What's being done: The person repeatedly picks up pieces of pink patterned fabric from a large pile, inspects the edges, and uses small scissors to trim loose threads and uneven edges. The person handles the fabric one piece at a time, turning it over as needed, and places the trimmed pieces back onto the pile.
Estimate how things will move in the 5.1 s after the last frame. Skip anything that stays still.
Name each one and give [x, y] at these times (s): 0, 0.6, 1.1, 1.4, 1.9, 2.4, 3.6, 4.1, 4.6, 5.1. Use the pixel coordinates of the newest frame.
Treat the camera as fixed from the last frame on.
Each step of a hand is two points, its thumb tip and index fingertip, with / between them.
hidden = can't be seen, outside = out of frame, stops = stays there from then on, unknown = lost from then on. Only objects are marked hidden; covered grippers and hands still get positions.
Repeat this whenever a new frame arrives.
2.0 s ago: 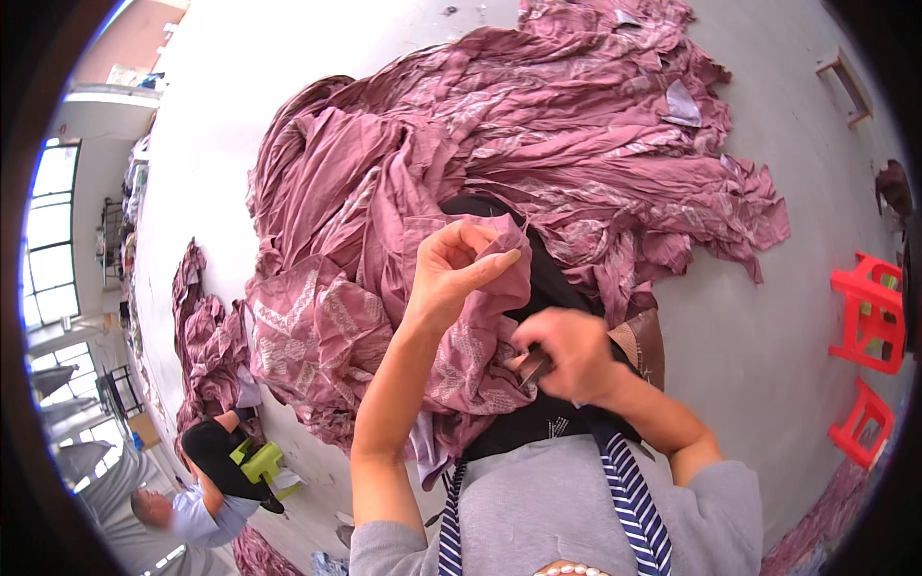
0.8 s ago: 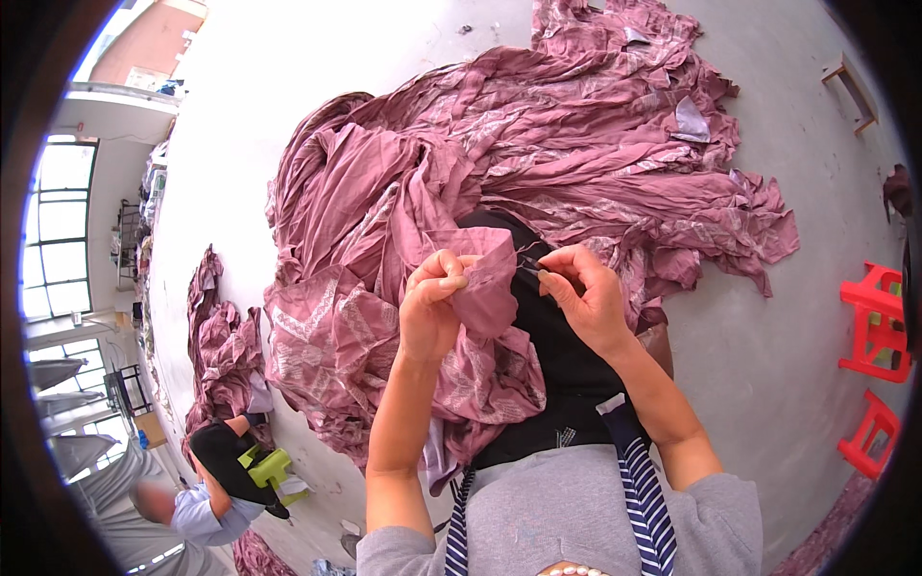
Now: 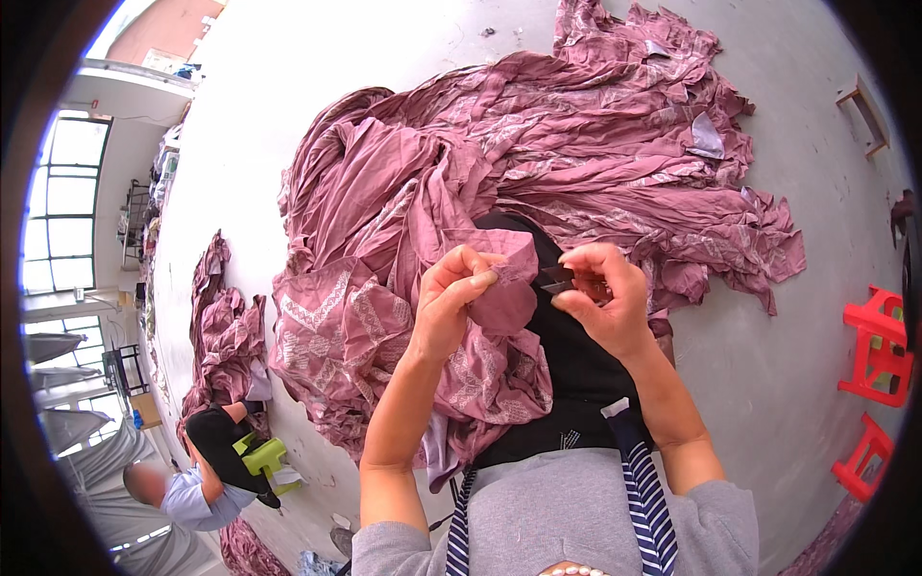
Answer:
small dark thread scissors: [565, 281] [576, 273] [588, 293] [584, 280] [571, 290] [562, 292] [768, 244] [689, 229] [634, 221] [657, 165]
pink patterned garment: [473, 328] [474, 330] [462, 320] [463, 319] [464, 320] [464, 321] [531, 337] [447, 331] [368, 289] [361, 275]
left hand: [486, 274]/[481, 278] [509, 299]/[493, 302] [498, 300]/[500, 304] [510, 308]/[514, 300] [513, 318]/[516, 304] [515, 312]/[520, 309] [522, 384]/[505, 337] [390, 349]/[387, 333] [293, 383]/[284, 373] [295, 388]/[285, 379]
right hand: [547, 287]/[562, 258] [551, 289]/[549, 278] [565, 286]/[581, 261] [571, 294]/[587, 263] [560, 305]/[573, 277] [554, 305]/[567, 281] [763, 223]/[762, 218] [537, 309]/[537, 295] [624, 219]/[627, 231] [665, 165]/[664, 162]

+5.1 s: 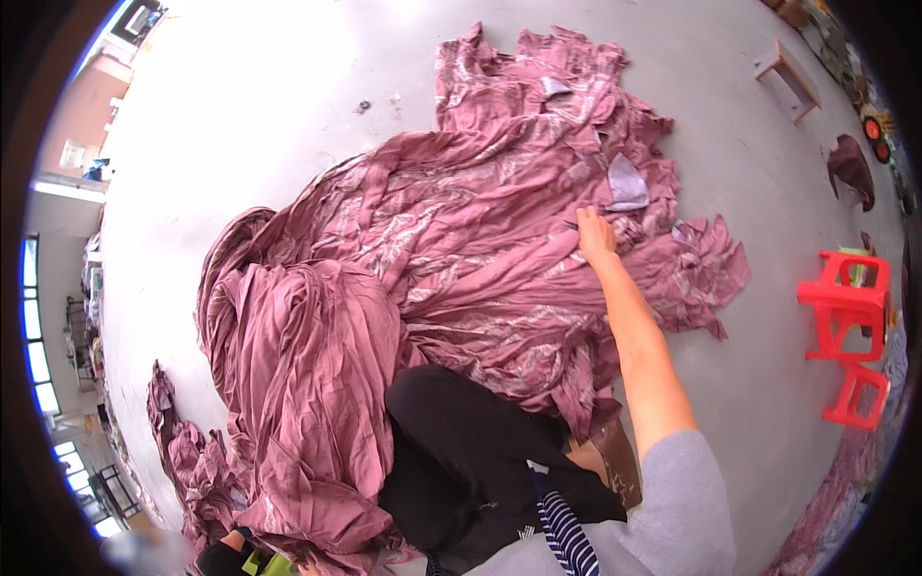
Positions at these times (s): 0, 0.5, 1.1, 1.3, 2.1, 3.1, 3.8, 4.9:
small dark thread scissors: [575, 226] [593, 365] hidden hidden [459, 534] [447, 408] [467, 456] [443, 502]
pink patterned garment: [511, 230] [548, 263] [466, 489] [409, 482] [388, 482] [399, 453] [385, 485] [379, 492]
left hand: [283, 536]/[271, 530] [259, 534]/[245, 527] [498, 507]/[480, 470] [380, 515]/[375, 480] [333, 522]/[342, 503] [374, 489]/[376, 476] [405, 515]/[393, 528] [389, 526]/[384, 532]
right hand: [584, 225]/[583, 220] [584, 351]/[587, 355] outside outside [470, 520]/[450, 523] [430, 417]/[442, 412] [447, 466]/[460, 442] [445, 502]/[427, 500]

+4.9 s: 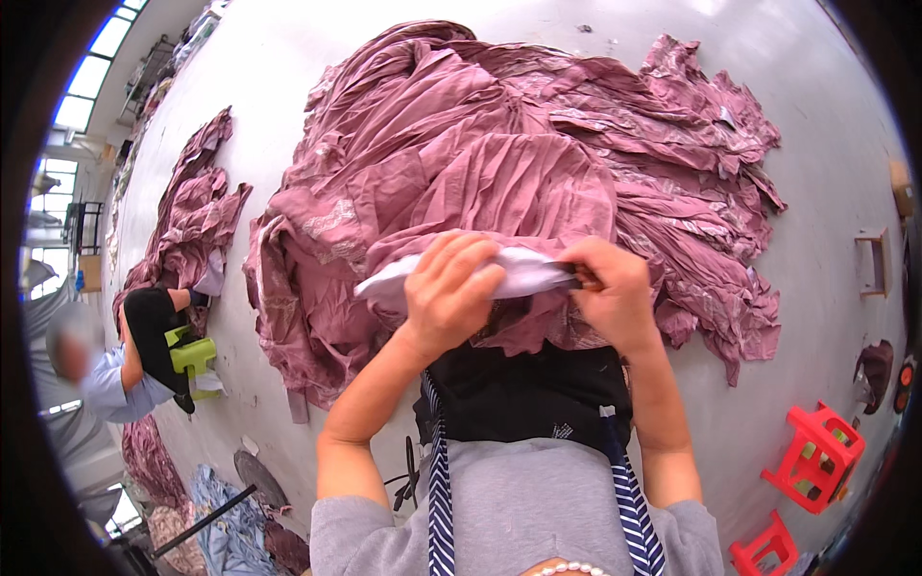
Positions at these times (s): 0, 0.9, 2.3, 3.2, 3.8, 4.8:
small dark thread scissors: [573, 271] [620, 319] [491, 296] [498, 295] [487, 307] [479, 281]
pink patterned garment: [511, 230] [495, 253] [485, 267] [479, 257] [486, 255] [487, 256]
left hand: [487, 276]/[487, 271] [408, 291]/[406, 291] [435, 345]/[451, 342] [461, 359]/[462, 340] [459, 348]/[455, 325] [459, 350]/[461, 324]
right hand: [566, 278]/[568, 255] [624, 318]/[607, 306] [462, 308]/[470, 306] [457, 316]/[470, 306] [474, 321]/[485, 296] [473, 297]/[491, 267]

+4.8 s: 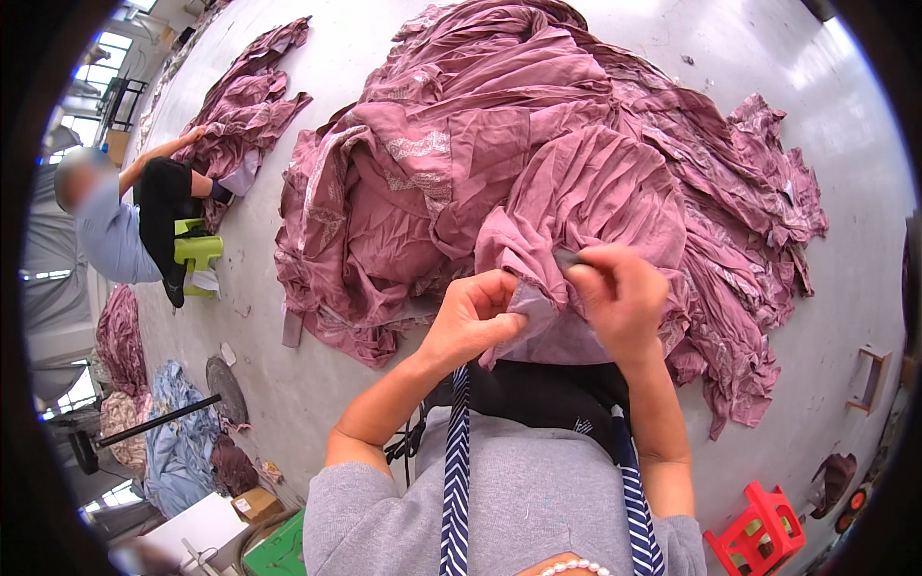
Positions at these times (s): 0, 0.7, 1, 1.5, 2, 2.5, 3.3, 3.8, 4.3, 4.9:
small dark thread scissors: [573, 259] [575, 322] [685, 254] [661, 252] [716, 257] [679, 328] [606, 377] [635, 378] [671, 320] [662, 319]
pink patterned garment: [579, 238] [590, 223] [581, 219] [588, 231] [603, 241] [593, 240] [562, 258] [475, 245] [528, 255] [540, 257]
left hand: [522, 320]/[531, 295] [488, 174]/[502, 149] [488, 178]/[496, 151] [543, 226]/[541, 196] [571, 294]/[574, 279] [590, 347]/[601, 330] [341, 238]/[357, 193] [278, 168]/[237, 179] [620, 272]/[627, 253] [593, 274]/[615, 250]
right hand: [562, 272]/[590, 250] [584, 318]/[584, 298] [661, 252]/[660, 241] [654, 241]/[666, 224] [707, 247]/[715, 240] [654, 314]/[680, 292] [578, 346]/[617, 313] [633, 365]/[640, 348] [648, 315]/[649, 306] [639, 308]/[644, 303]

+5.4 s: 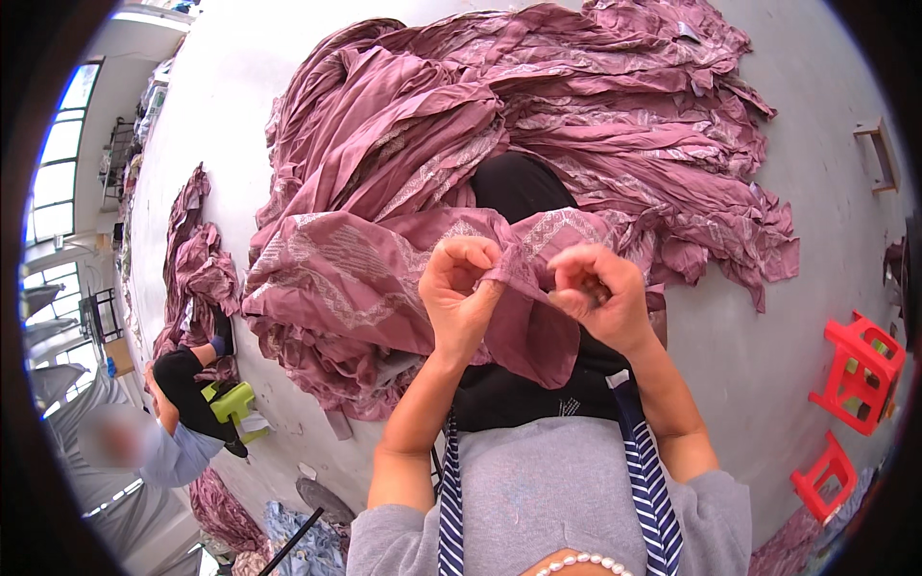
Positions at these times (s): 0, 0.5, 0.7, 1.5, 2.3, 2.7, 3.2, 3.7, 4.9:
small dark thread scissors: [594, 291] [552, 305] [580, 258] [545, 264] [534, 264] [595, 268] [600, 218] [590, 217] [556, 249]
left hand: [505, 270]/[481, 265] [513, 274]/[491, 271] [501, 261]/[479, 261] [499, 263]/[472, 267] [509, 268]/[483, 268] [489, 257]/[466, 260] [469, 264]/[494, 258] [486, 246]/[508, 250] [486, 244]/[513, 250]
right hand: [545, 295]/[552, 268] [527, 280]/[533, 277] [536, 269]/[543, 279] [542, 274]/[557, 259] [523, 273]/[542, 254] [548, 273]/[563, 235] [571, 221]/[572, 235] [567, 214]/[575, 225] [546, 256]/[561, 240]

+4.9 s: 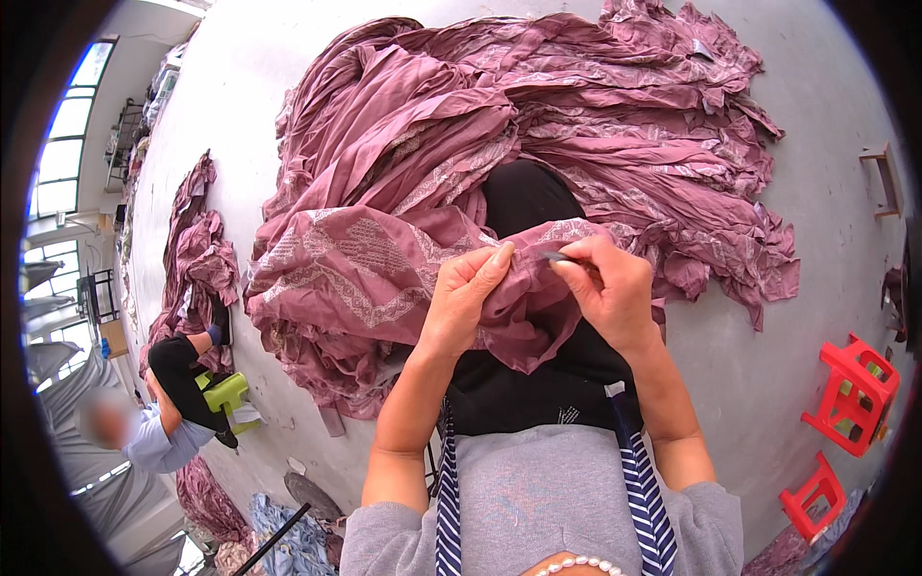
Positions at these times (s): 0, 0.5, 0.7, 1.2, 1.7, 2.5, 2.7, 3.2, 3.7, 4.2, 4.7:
small dark thread scissors: [565, 259] [556, 267] [553, 273] [690, 260] [629, 264] [531, 352] [599, 288] [564, 296] [541, 323] [550, 295] [534, 293]
pink patterned garment: [411, 276] [408, 278] [409, 278] [391, 286] [437, 267] [412, 280] [411, 283] [413, 295] [401, 301] stops
left hand: [496, 251]/[523, 258] [490, 243]/[516, 248] [488, 242]/[511, 246] [207, 310]/[209, 301] [371, 236]/[362, 216] [512, 271]/[508, 244] [519, 279]/[513, 248] [510, 291]/[506, 280] [488, 317]/[493, 294] [498, 315]/[504, 302] [491, 308]/[497, 295]
right hand: [555, 266]/[571, 251] [546, 282]/[564, 252] [546, 286]/[564, 255] [670, 250]/[669, 250] [608, 259]/[611, 247] [531, 353]/[533, 333] [567, 286]/[580, 274] [550, 303]/[553, 293] [510, 325]/[513, 306] [511, 297]/[520, 287] [522, 301]/[532, 287]

